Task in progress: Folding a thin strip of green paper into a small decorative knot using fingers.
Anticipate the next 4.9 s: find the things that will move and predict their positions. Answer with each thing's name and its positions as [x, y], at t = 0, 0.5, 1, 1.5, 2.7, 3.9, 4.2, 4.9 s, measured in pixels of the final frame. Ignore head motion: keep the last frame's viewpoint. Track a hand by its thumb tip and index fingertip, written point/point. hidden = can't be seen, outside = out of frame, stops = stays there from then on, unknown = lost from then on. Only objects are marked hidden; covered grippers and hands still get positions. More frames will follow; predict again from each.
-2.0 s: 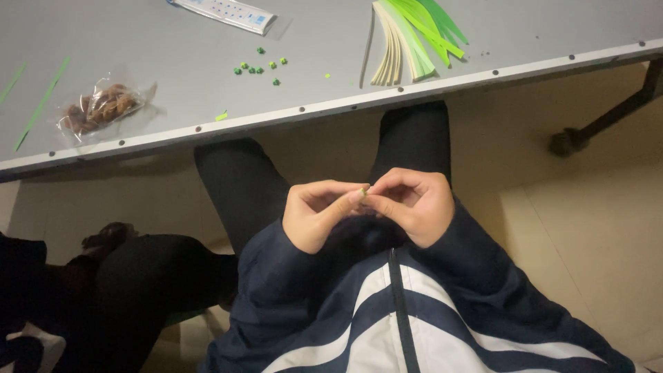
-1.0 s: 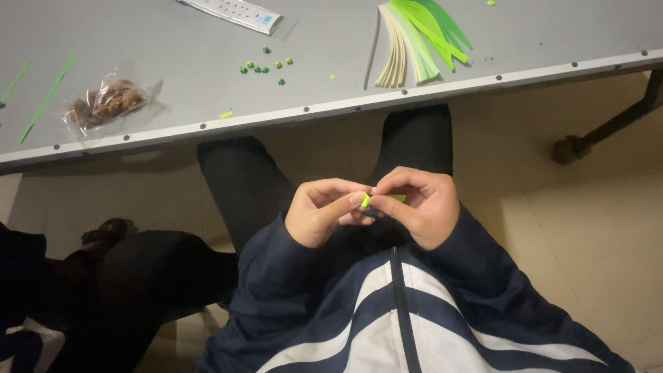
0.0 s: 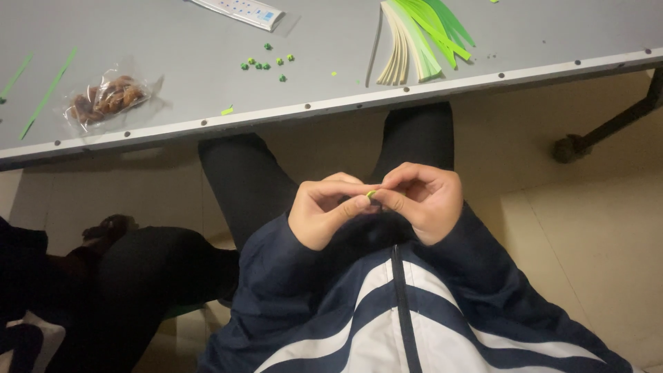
lime green folded paper star: [370, 194] [367, 189] [368, 193] [365, 193] [372, 188] [374, 187] [375, 191] [381, 201]
left hand: [372, 201]/[376, 188] [367, 191]/[368, 177] [371, 189]/[371, 185] [365, 184]/[365, 183] [373, 189]/[375, 182] [377, 195]/[373, 186] [372, 192]/[370, 186] [373, 195]/[378, 190]
right hand: [374, 193]/[381, 190] [373, 194]/[374, 192] [366, 197]/[373, 193] [372, 193]/[375, 187] [372, 188]/[376, 185] [379, 186]/[378, 187] [370, 207]/[375, 186] [375, 211]/[385, 196]

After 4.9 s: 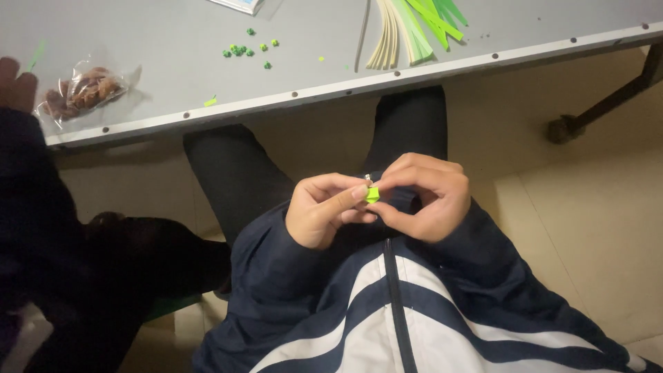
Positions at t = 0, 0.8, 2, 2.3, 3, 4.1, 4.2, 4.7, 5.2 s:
lime green folded paper star: [372, 194] [373, 203] [372, 202] [372, 210] [370, 210] [373, 205] stops
left hand: [364, 187]/[369, 182] [370, 203]/[367, 194] [372, 205]/[368, 186] [373, 217]/[369, 197] [366, 213]/[365, 200] [369, 211]/[364, 190] [369, 208]/[363, 189] [364, 204]/[366, 193] [365, 203]/[361, 188]
right hand: [365, 204]/[374, 189] [367, 208]/[372, 199] [368, 207]/[377, 197] [367, 219]/[377, 204] [364, 214]/[371, 206] [367, 211]/[372, 201] [364, 212]/[371, 197] stops

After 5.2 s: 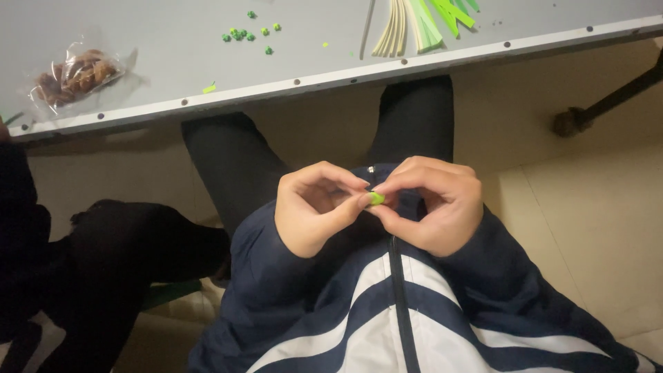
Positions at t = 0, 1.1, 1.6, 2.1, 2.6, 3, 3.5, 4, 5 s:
left hand: [370, 200]/[366, 184] [371, 195]/[368, 189] [374, 204]/[374, 198] [373, 201]/[370, 191] [383, 202]/[378, 176] [378, 206]/[381, 185] [376, 206]/[379, 184] [380, 207]/[381, 184] [372, 191]/[371, 181]
right hand: [369, 204]/[375, 192] [375, 197]/[373, 184] [374, 208]/[372, 192] [381, 194]/[379, 193] [387, 185]/[382, 191] [388, 192]/[381, 198] [386, 193]/[380, 197] [386, 197]/[378, 198] [380, 191]/[372, 191]

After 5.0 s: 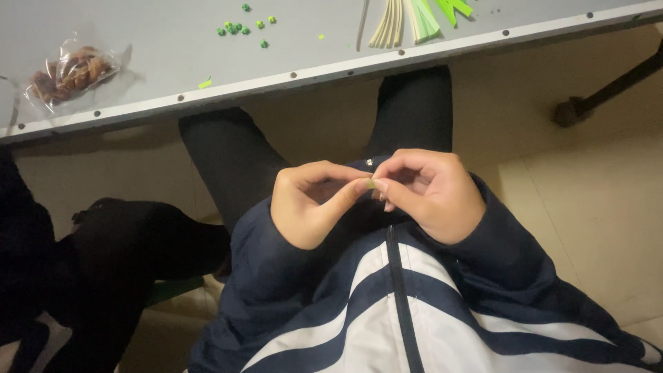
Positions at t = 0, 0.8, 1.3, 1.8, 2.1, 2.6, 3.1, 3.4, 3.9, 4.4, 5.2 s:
lime green folded paper star: [371, 183] [364, 179] [364, 183] [368, 179] [368, 172] [370, 172] [366, 170] [369, 171] [366, 169] [355, 164] [382, 185]
left hand: [369, 184]/[368, 173] [371, 182]/[368, 174] [371, 184]/[369, 174] [370, 179]/[365, 174] [366, 170]/[363, 168] [363, 167]/[364, 169] [363, 168]/[363, 166] [365, 169]/[363, 167] [364, 166]/[362, 165] [360, 162]/[358, 158] [379, 179]/[358, 178]
right hand: [377, 184]/[369, 183] [374, 182]/[369, 183] [375, 181]/[367, 185] [376, 178]/[370, 180] [375, 171]/[372, 176] [376, 170]/[373, 177] [374, 174]/[372, 178] [373, 172]/[372, 173] [374, 170]/[370, 175] [379, 159]/[377, 155] [376, 200]/[384, 180]

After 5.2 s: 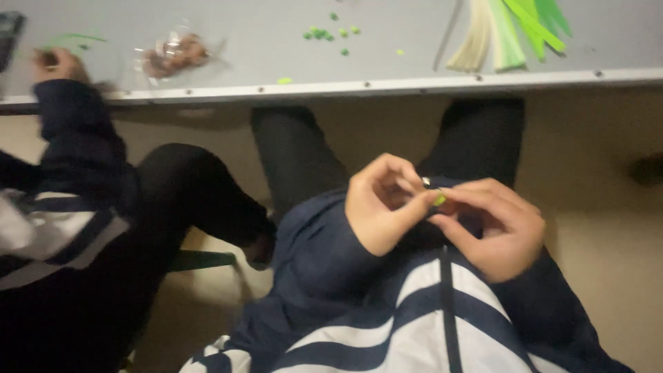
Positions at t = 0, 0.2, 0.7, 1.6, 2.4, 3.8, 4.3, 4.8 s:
lime green folded paper star: [439, 199] [442, 195] [444, 192] [444, 205] [446, 216] [444, 223] [443, 227] [444, 231]
left hand: [438, 192]/[417, 187] [439, 192]/[429, 182] [439, 193]/[441, 181] [434, 209]/[434, 198] [430, 213]/[436, 212] [428, 218]/[433, 221] [425, 220]/[431, 223] [427, 224]/[432, 227]
right hand: [429, 212]/[442, 194] [433, 197]/[441, 189] [437, 193]/[448, 188] [441, 211]/[448, 199] [443, 226]/[449, 207] [438, 232]/[444, 218] [435, 235]/[441, 221] [436, 242]/[442, 228]

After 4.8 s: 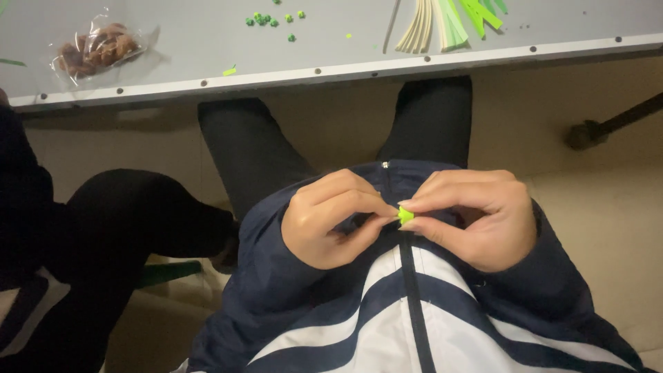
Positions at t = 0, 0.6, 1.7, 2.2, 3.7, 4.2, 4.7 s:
left hand: [387, 211]/[392, 213] [391, 217]/[394, 215] [395, 211]/[394, 212] [391, 215]/[394, 216] [396, 212]/[394, 216] [388, 211]/[392, 210] [399, 217]/[400, 214]
right hand: [399, 227]/[403, 212] [403, 234]/[414, 211] [396, 231]/[410, 206] [406, 230]/[397, 206] [407, 234]/[412, 215] [405, 245]/[411, 218] [402, 240]/[412, 214]

